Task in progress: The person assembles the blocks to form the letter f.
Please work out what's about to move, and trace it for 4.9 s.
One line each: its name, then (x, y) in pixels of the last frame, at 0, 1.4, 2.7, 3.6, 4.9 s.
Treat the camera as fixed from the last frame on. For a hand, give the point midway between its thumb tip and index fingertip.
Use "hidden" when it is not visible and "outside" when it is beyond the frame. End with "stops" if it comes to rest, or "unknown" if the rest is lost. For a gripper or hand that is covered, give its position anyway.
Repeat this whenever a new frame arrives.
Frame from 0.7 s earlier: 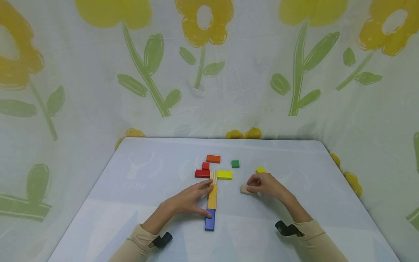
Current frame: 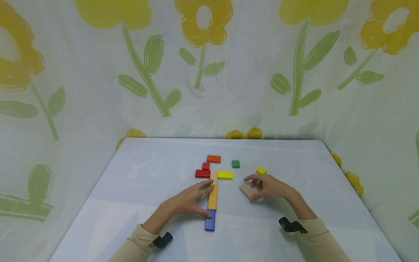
plain wooden block: (247, 191) (244, 183) (219, 169) (216, 165) (215, 165)
right hand: (246, 190) (244, 183) (218, 171) (216, 165) (215, 165)

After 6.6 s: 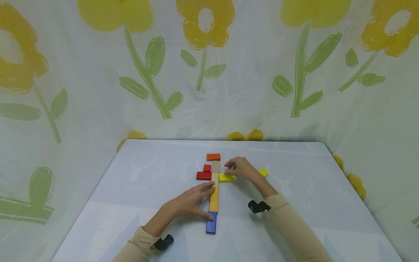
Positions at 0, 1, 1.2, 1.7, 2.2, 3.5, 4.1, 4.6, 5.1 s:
orange rectangular block: (213, 157) (213, 157) (213, 157) (213, 157) (213, 157) (217, 156) (223, 157) stops
right hand: (223, 171) (224, 177) (224, 176) (221, 160) (220, 156) (221, 156) (227, 156) stops

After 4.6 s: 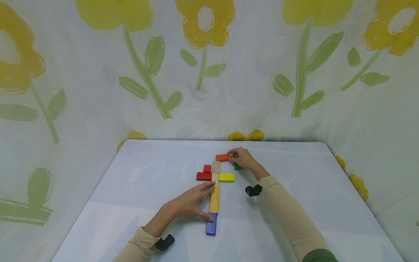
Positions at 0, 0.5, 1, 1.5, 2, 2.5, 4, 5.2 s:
right hand: (227, 157) (227, 158) (226, 158) (226, 156) (216, 158) (208, 166) (207, 169) (209, 166)

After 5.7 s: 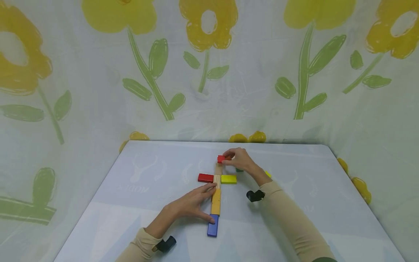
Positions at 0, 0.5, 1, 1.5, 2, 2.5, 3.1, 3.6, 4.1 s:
small red square block: (221, 159) (233, 155) stops
right hand: (221, 160) (233, 156) (238, 158) (235, 159) (235, 158) (238, 159) (238, 168) stops

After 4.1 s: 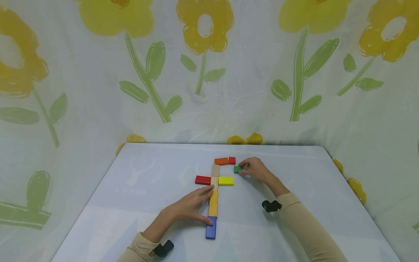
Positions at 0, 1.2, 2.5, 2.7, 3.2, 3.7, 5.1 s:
right hand: (237, 170) (240, 165) (239, 162) (240, 163) (248, 164) (258, 173) (261, 178)

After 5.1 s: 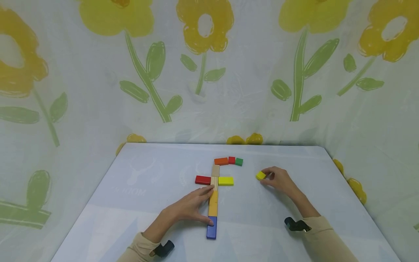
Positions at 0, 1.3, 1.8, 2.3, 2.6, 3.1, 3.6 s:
small yellow square block: (261, 175) (247, 165) stops
right hand: (261, 178) (246, 167) (246, 166) (247, 166) (248, 166) (244, 171) unknown

